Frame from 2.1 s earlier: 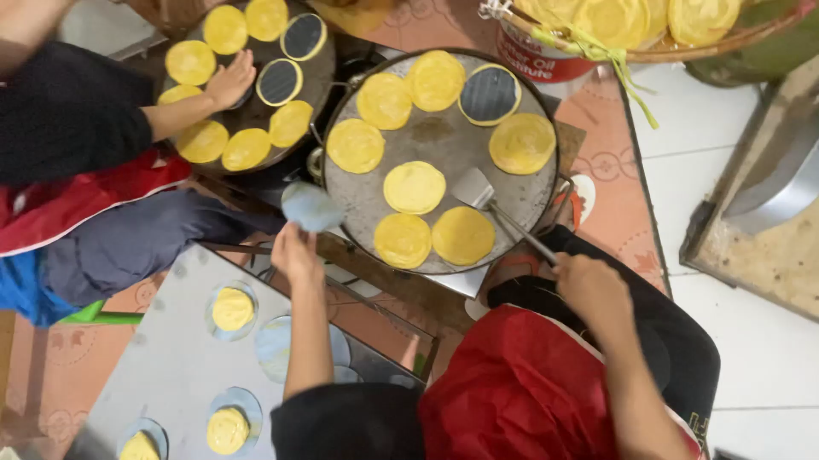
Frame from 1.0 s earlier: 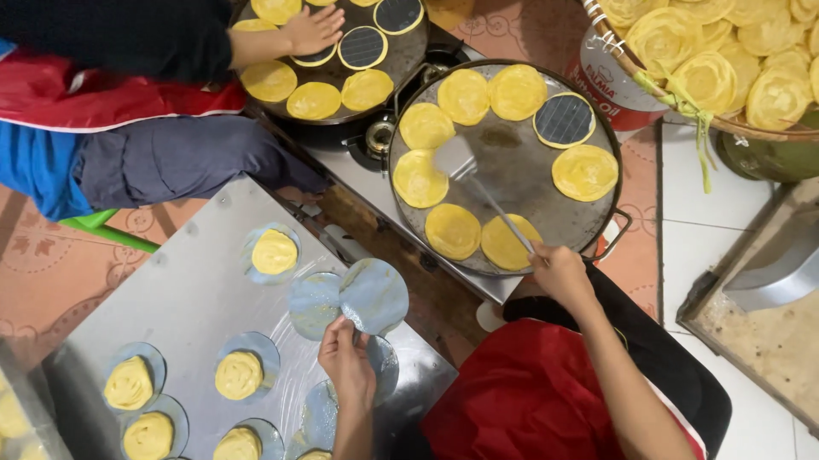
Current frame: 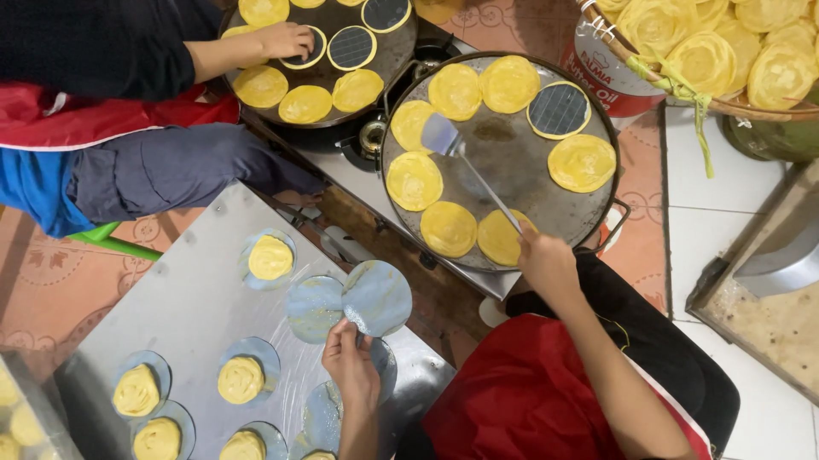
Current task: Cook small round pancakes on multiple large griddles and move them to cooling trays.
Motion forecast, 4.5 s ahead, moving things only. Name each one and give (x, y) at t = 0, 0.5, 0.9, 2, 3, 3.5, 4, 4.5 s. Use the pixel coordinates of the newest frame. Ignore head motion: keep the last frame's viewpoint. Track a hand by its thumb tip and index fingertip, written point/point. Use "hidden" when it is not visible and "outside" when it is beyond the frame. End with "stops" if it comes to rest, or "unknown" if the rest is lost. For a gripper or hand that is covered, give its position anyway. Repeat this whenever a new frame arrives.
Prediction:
long metal spatula: (480, 179) (516, 188) (594, 203) (582, 204) (622, 236) (619, 240) (631, 247) (632, 251)
round blue-grey plastic sheet: (377, 298) (366, 294) (269, 284) (347, 292) stops
yellow dough round: (241, 379) (241, 379) (241, 379) (258, 343) (573, 278) (581, 275) stops
round blue-grey plastic sheet: (256, 360) (256, 360) (256, 351) (257, 327) (532, 280) (523, 275) (524, 261) (521, 268)
left hand: (346, 324)/(349, 319) (337, 324)/(339, 318) (233, 320)/(240, 323) (282, 340)/(218, 332) (554, 345)/(566, 292) (569, 323)/(583, 278) (562, 325)/(538, 275) (569, 300)/(543, 258)
right hand: (523, 242)/(520, 223) (571, 246)/(568, 229) (593, 270)/(589, 260) (580, 268)/(577, 251) (575, 298)/(564, 269) (568, 297)/(564, 267) (579, 292)/(583, 261) (581, 298)/(586, 269)

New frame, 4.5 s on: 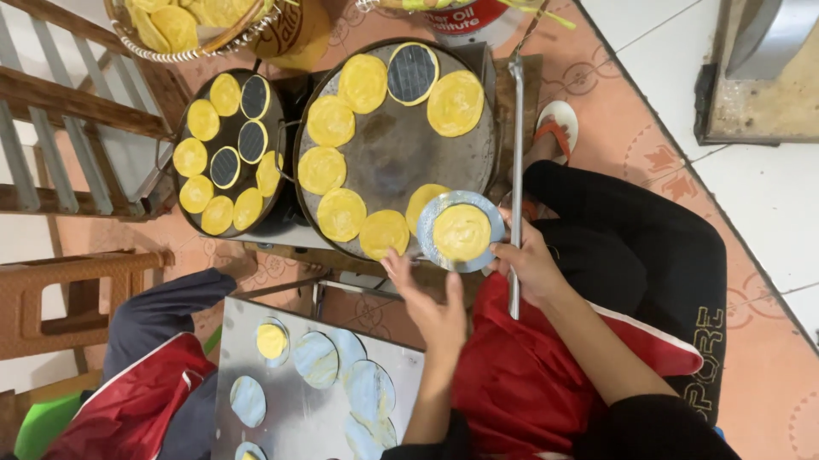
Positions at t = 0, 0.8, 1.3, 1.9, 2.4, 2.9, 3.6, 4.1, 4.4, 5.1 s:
long metal spatula: (517, 166) (553, 178) (576, 159) (583, 166) (573, 167) (575, 165) (547, 165) (542, 173) (533, 177) (534, 173)
yellow dough round: (461, 231) hidden hidden hidden hidden (389, 173) (391, 181) (393, 181) (397, 185) (392, 177)
round blue-grey plastic sheet: (461, 231) (396, 183) (398, 190) (403, 193) (403, 192) (403, 191) (402, 193) (405, 188) (407, 191) (399, 186)
left hand: (453, 274)/(405, 254) (402, 209)/(397, 191) (407, 155)/(383, 142) (413, 164)/(393, 149) (414, 164)/(395, 149) (413, 161)/(394, 147) (442, 191)/(411, 177) (441, 182)/(402, 180) (427, 188)/(403, 182) (382, 203)/(392, 195)
right hand: (492, 247)/(488, 211) (524, 268)/(515, 244) (537, 299)/(528, 278) (552, 321)/(541, 297) (553, 325)/(541, 302) (550, 315)/(536, 293) (537, 297)/(524, 277) (531, 293)/(519, 274) (526, 289)/(513, 271) (521, 286)/(509, 271)

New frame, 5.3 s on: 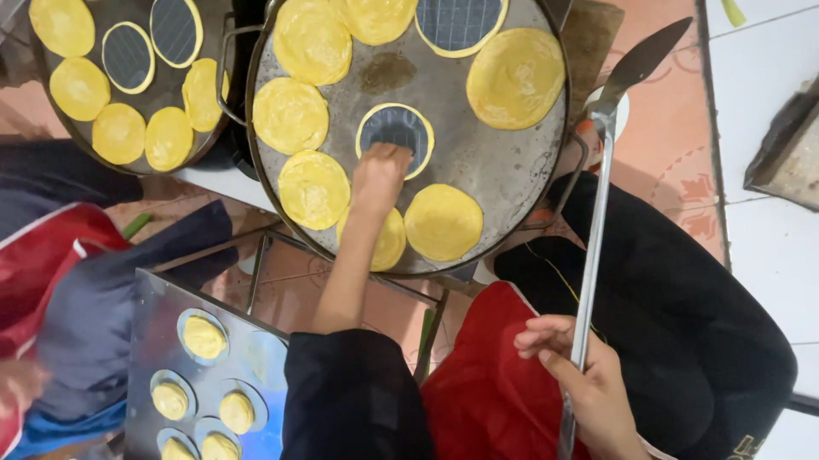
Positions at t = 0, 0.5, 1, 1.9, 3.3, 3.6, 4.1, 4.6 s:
long metal spatula: (601, 192) (602, 197) (601, 200) (602, 208) (624, 234) (603, 208) (552, 218) (516, 223)
yellow dough round: (394, 141) (392, 142) (386, 141) (462, 148) (504, 175) stops
round blue-grey plastic sheet: (394, 141) (392, 142) (386, 141) (462, 148) (504, 175) stops
yellow dough round: hidden hidden hidden hidden hidden (292, 457) (293, 436) (288, 416)
left hand: (408, 162)/(406, 160) (419, 158)/(409, 149) (418, 157)/(407, 160) (441, 159)/(444, 152) (354, 345)/(364, 325) (340, 436)/(346, 423) (335, 433)/(267, 413) (302, 418)/(258, 412)
right hand: (545, 351)/(533, 324) (547, 356)/(534, 322) (547, 357)/(532, 320) (546, 349)/(531, 314) (561, 289)/(559, 259) (542, 245)/(535, 227) (520, 250)/(514, 227) (495, 287)/(486, 264)

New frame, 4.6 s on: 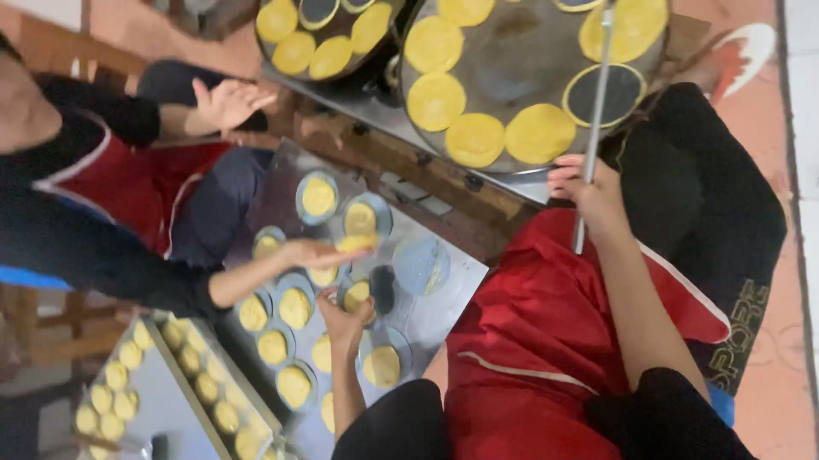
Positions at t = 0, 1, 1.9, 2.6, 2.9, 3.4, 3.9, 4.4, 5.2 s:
long metal spatula: (596, 115) (605, 124) (608, 126) (608, 141) (609, 118) (553, 103) (668, 73) (675, 70) (651, 95)
yellow dough round: hidden (440, 273) (441, 273) (357, 312) (359, 306) (376, 281) (552, 173) (559, 172) (560, 174)
round blue-grey plastic sheet: (363, 306) (358, 298) (351, 307) (351, 307) (355, 309) (370, 287) (554, 176) (562, 165) (569, 158)
yellow dough round: (358, 296) hidden (333, 352) stops
left hand: (372, 299)/(334, 287) (346, 294)/(326, 282) (453, 279)/(431, 270) (357, 317)/(350, 304) (385, 324)/(335, 284) (390, 298)/(347, 267) (554, 226)/(534, 147) (575, 193)/(543, 146) (577, 181)/(551, 168)
right hand: (570, 181)/(564, 160) (582, 196)/(572, 177) (581, 199)/(571, 181) (592, 203)/(581, 186) (585, 193)/(575, 174) (551, 179)/(538, 166) (592, 173)/(580, 158) (593, 171)/(592, 156) (588, 177)/(591, 156)

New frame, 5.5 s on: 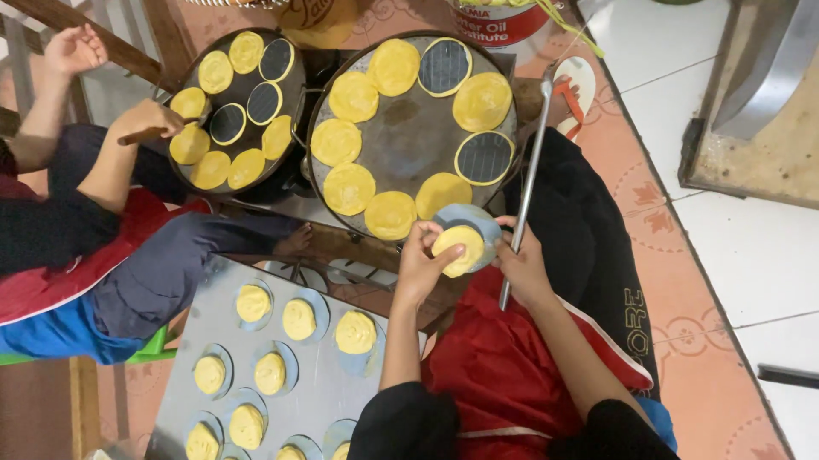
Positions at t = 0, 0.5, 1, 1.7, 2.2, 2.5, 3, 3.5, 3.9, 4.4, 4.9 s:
long metal spatula: (532, 172) (519, 168) (518, 167) (520, 167) (519, 162) (523, 168) (524, 170) (524, 169) (530, 165) (539, 169) (524, 190)
left hand: (465, 249)/(446, 232) (495, 274)/(472, 225) (469, 268)/(452, 224) (469, 301)/(455, 249) (490, 304)/(479, 258) (471, 302)/(459, 265) (484, 307)/(474, 269) (476, 287)/(435, 251) (487, 283)/(433, 250) (462, 274)/(438, 234) (478, 283)/(427, 232)

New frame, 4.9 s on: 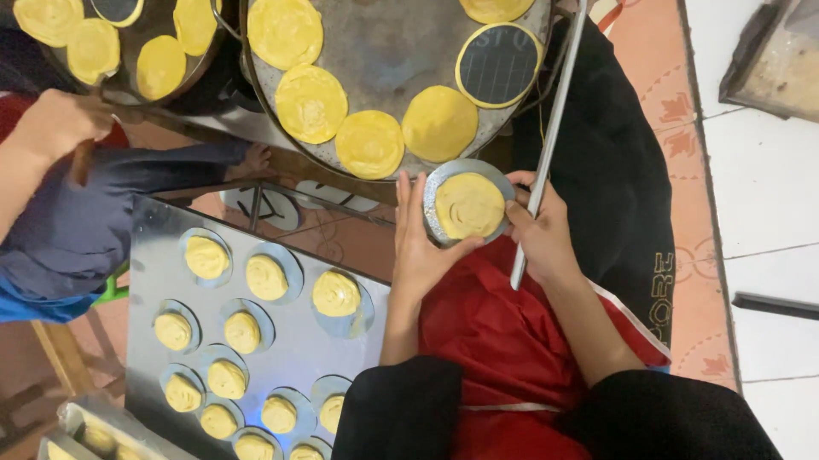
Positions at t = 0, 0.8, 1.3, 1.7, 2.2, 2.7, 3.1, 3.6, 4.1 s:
long metal spatula: (557, 115) (517, 107) (544, 115) (553, 103) (563, 99) (546, 111) (543, 105) (537, 99) (548, 96)
yellow dough round: (470, 206) (462, 224) (441, 200) hidden hidden hidden (388, 82) (387, 84) (383, 69)
round blue-grey plastic sheet: (468, 203) (460, 224) (441, 199) (379, 58) (380, 70) (385, 83) (388, 83) (387, 85) (383, 70)
left hand: (483, 243)/(418, 174) (456, 266)/(418, 175) (431, 202)/(414, 175) (385, 113)/(378, 88) (392, 14)/outside (401, 31)/(379, 5) (406, 32)/(383, 6) (405, 37)/(387, 11) (439, 70)/(392, 51)
right hand: (508, 202)/(507, 179) (497, 211)/(488, 193) (500, 216)/(496, 183) (505, 215)/(499, 194) (494, 244)/(488, 230) (489, 252)/(481, 240) (487, 252)/(478, 239) (488, 250)/(478, 232) (502, 222)/(497, 204)

